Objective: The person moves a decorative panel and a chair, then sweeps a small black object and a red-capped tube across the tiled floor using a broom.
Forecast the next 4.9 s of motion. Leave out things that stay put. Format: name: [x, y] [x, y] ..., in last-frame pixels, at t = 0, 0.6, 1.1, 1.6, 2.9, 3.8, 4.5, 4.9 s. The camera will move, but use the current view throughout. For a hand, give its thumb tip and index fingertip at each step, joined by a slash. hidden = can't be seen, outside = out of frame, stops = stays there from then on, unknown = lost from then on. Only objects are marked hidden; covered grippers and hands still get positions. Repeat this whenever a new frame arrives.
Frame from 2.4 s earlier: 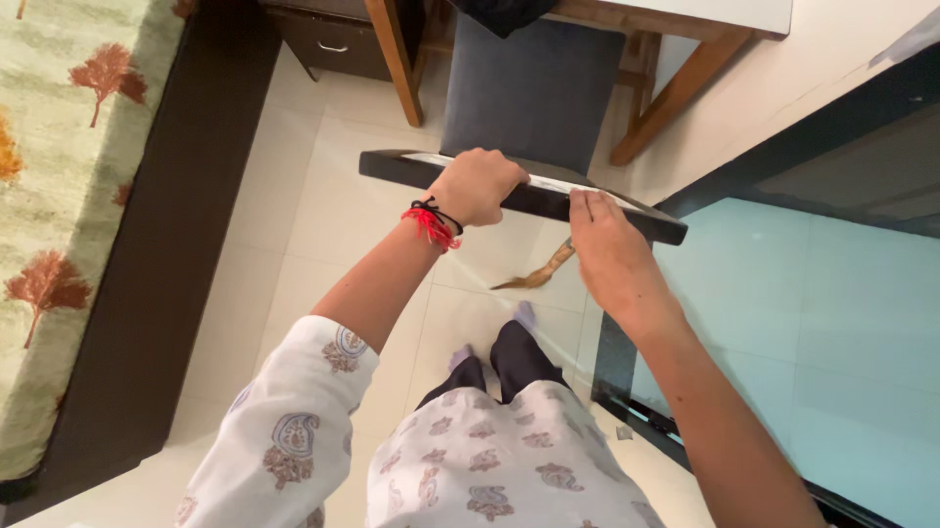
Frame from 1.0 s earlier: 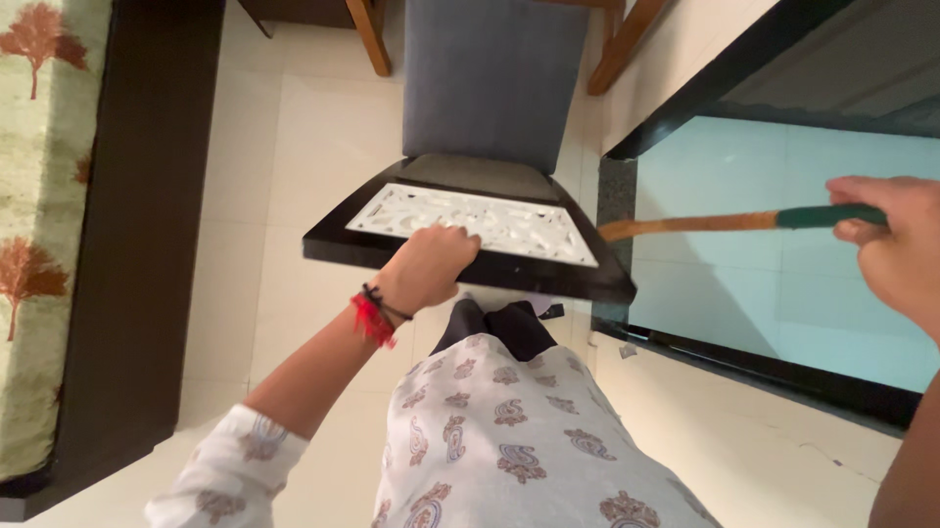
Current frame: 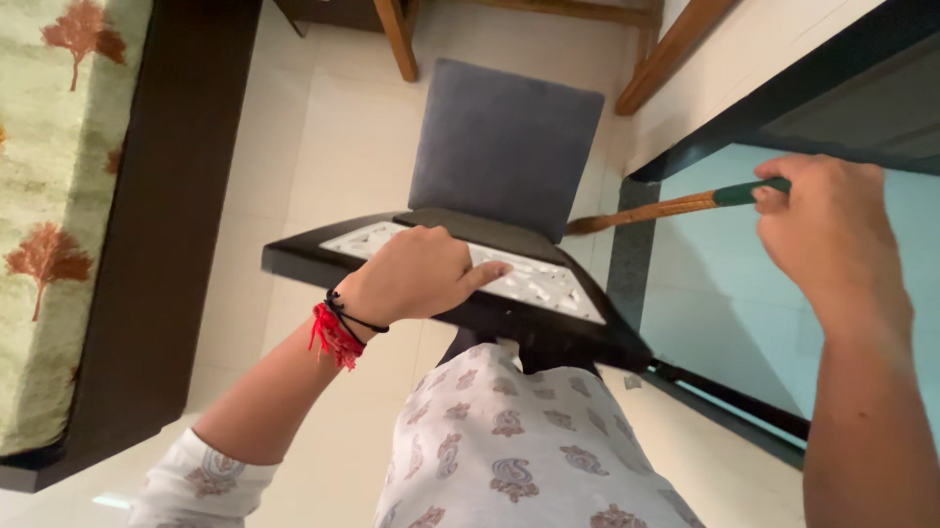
black chair with grey seat and white lattice back: [482, 227] [496, 228] [498, 229] [510, 197] [493, 200] [463, 159] stops
grass broom with green handle: [668, 207] [747, 93] [752, 78] [749, 80] [760, 52] [655, 57] [611, 42] outside
left hand: [502, 269]/[442, 287] [489, 235]/[453, 246] [491, 246]/[455, 254] [488, 199]/[468, 186] [495, 176]/[460, 180] [595, 8]/[575, 2] [574, 1]/outside outside
right hand: [768, 195]/[767, 177] [828, 47]/[835, 48] [827, 35]/[835, 38] [822, 36]/[830, 35] outside [678, 79]/[682, 84] [692, 60]/[681, 60] outside/[747, 10]

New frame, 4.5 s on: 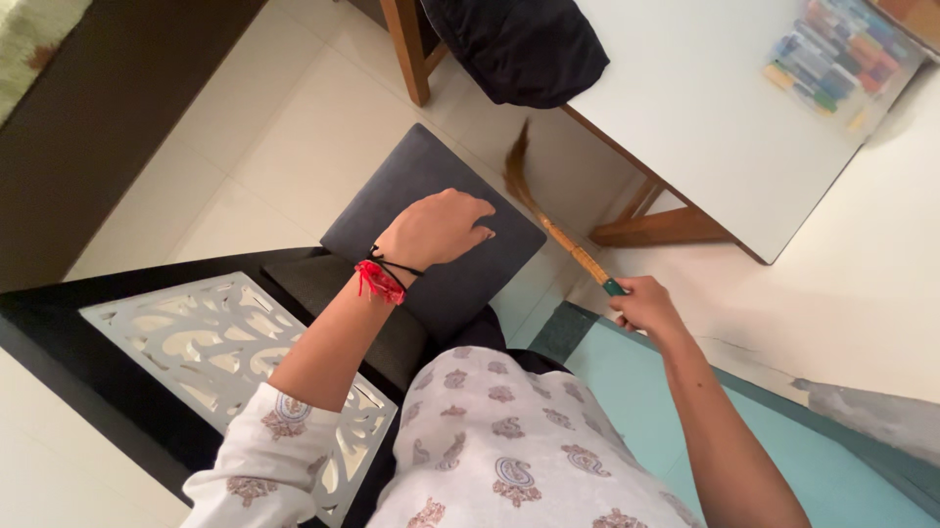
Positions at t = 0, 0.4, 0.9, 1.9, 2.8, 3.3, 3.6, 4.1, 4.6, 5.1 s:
grass broom with green handle: [558, 235] [613, 229] [609, 231] [592, 195] [527, 199] [536, 175] [580, 177] [557, 199] [541, 200] [588, 182]
left hand: [486, 233]/[489, 213] [490, 223]/[491, 206] [505, 214]/[507, 189] [476, 209]/[476, 189] [449, 205]/[450, 181] [449, 211]/[454, 188] [461, 206]/[465, 185] [472, 206]/[477, 186] [470, 216]/[476, 197] [465, 210]/[470, 191]
right hand: [613, 301]/[609, 290] [659, 298]/[659, 312] [616, 267]/[619, 269] [583, 246]/[582, 241] [594, 235]/[579, 218] [649, 241]/[628, 220] [656, 250]/[648, 232] [628, 247]/[618, 251] [628, 250]/[610, 234] [661, 255]/[651, 239]

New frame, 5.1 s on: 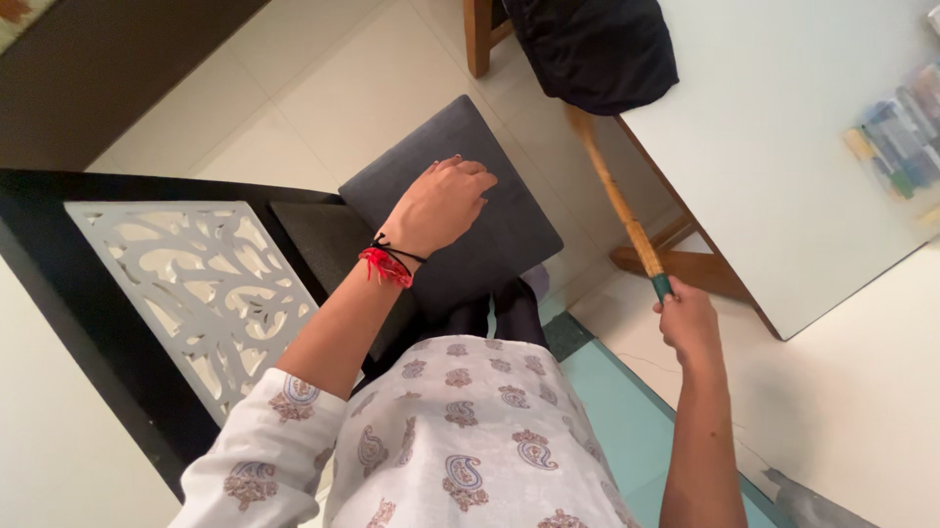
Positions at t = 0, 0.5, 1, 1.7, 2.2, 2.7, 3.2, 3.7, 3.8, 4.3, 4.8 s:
grass broom with green handle: [620, 202] [600, 214] [558, 193] [633, 218] [621, 205] [611, 191] [544, 184] [562, 186] [571, 184] [582, 199] [559, 196]
left hand: [480, 200]/[491, 182] [483, 197]/[494, 178] [469, 196]/[479, 178] [475, 190]/[489, 174] [470, 185]/[479, 176] [474, 181]/[483, 168] [460, 181]/[468, 168] [451, 185]/[460, 175] [454, 184]/[463, 173] [460, 190]/[470, 175] [459, 192]/[471, 177]
right hand: [672, 299]/[667, 279] [615, 278]/[615, 285] [611, 262]/[614, 240] [614, 278]/[610, 281] [599, 248]/[598, 244] [594, 245]/[592, 240] [599, 253]/[602, 234] [655, 272]/[652, 239] [657, 287]/[659, 255] [625, 270]/[629, 262] [639, 286]/[640, 258]

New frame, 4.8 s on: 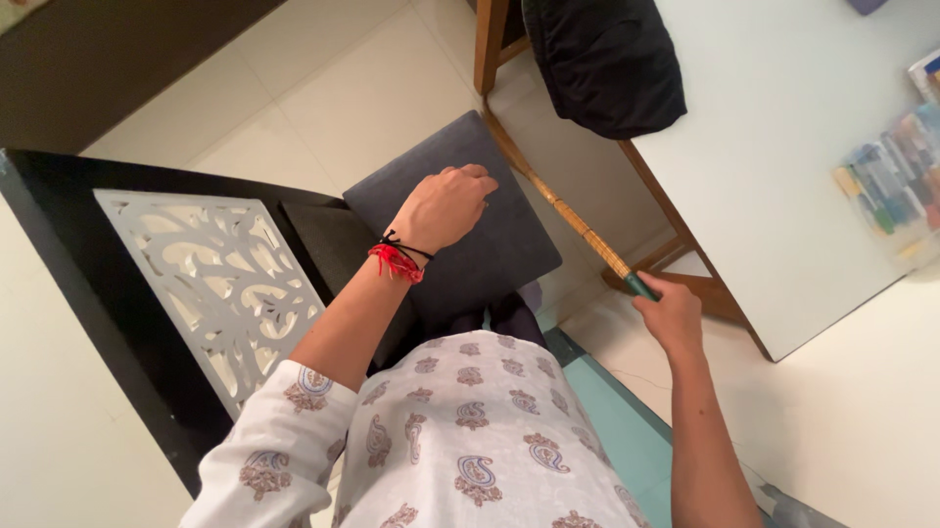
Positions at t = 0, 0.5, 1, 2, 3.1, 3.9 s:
grass broom with green handle: [566, 213] [635, 246] [616, 266] [622, 296] [633, 234] [579, 196]
left hand: [477, 203]/[488, 190] [500, 198]/[512, 173] [526, 219]/[541, 200] [522, 233]/[538, 219] [506, 185]/[517, 170] [507, 179]/[512, 163]
right hand: [640, 303]/[640, 277] [641, 318]/[639, 319] [649, 350]/[647, 350] [644, 375]/[635, 378] [607, 267]/[605, 263] [598, 259]/[598, 237]

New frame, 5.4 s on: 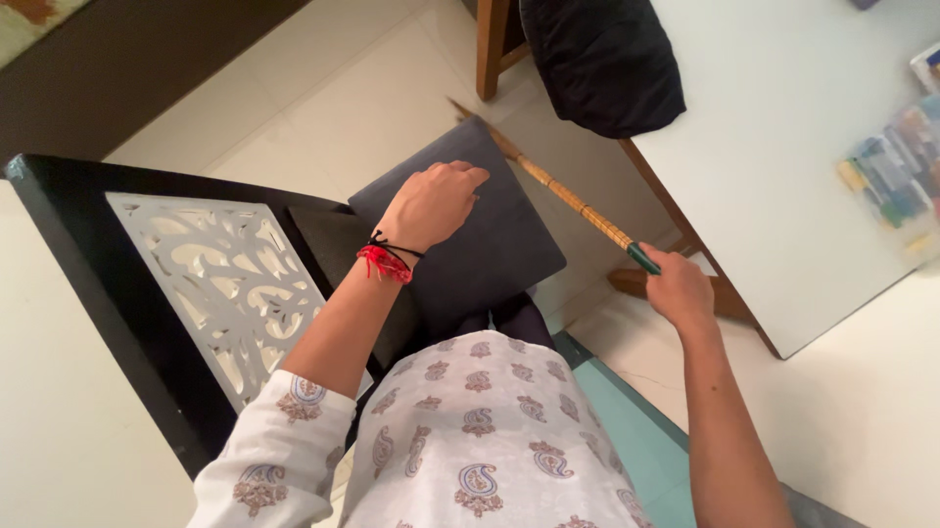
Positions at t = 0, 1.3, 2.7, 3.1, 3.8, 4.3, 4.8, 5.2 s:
grass broom with green handle: [566, 195] [608, 262] [627, 254] [629, 239] [615, 215] [547, 208] [590, 208] [625, 239]
left hand: [470, 196]/[482, 178] [519, 205]/[528, 188] [515, 193]/[529, 178] [512, 179]/[529, 167] [523, 164]/[537, 143] [501, 169]/[518, 147] [511, 166]/[528, 152] [509, 173]/[525, 158]
right hand: [657, 271]/[641, 247] [598, 321]/[597, 326] [598, 299]/[600, 293] [599, 270]/[604, 263] [596, 266]/[607, 246] [602, 287]/[595, 260] [657, 319]/[658, 288] [612, 307]/[613, 298]

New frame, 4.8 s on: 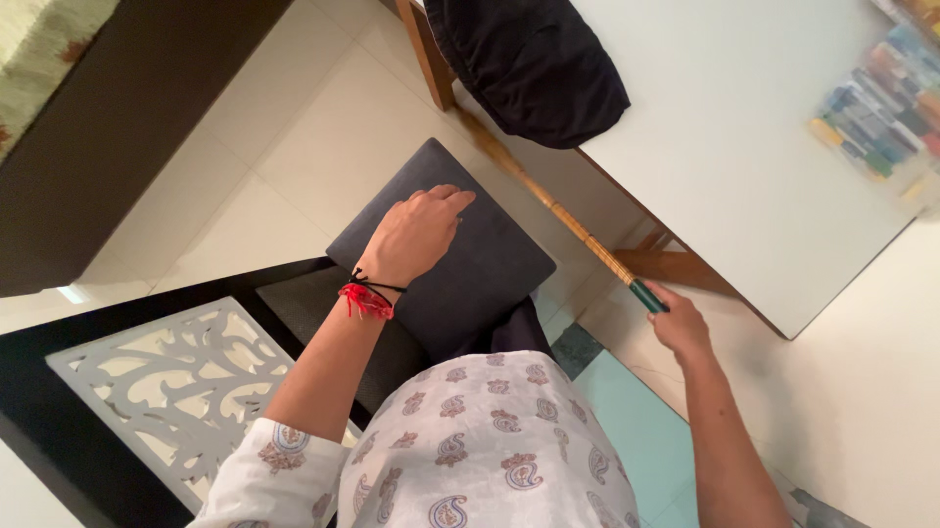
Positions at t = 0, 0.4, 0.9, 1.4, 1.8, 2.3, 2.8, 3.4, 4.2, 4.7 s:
grass broom with green handle: [561, 214] [606, 235] [531, 211] [502, 201] [498, 211] [458, 196] [456, 236] [442, 270] [368, 350] [261, 379]
left hand: [453, 216]/[468, 196] [452, 223]/[466, 202] [444, 227]/[457, 203] [440, 235]/[450, 217] [453, 238]/[462, 202] [453, 247]/[444, 197] [450, 269]/[437, 218] [432, 296]/[413, 244] [348, 379]/[313, 319] [265, 403]/[226, 333]
right hand: [652, 317]/[647, 282] [606, 308]/[606, 297] [601, 289]/[594, 260] [627, 273]/[599, 234] [580, 251]/[563, 225] [583, 268]/[556, 228] [568, 293]/[543, 253] [512, 307]/[501, 287] [378, 360]/[362, 342] [265, 388]/[246, 373]

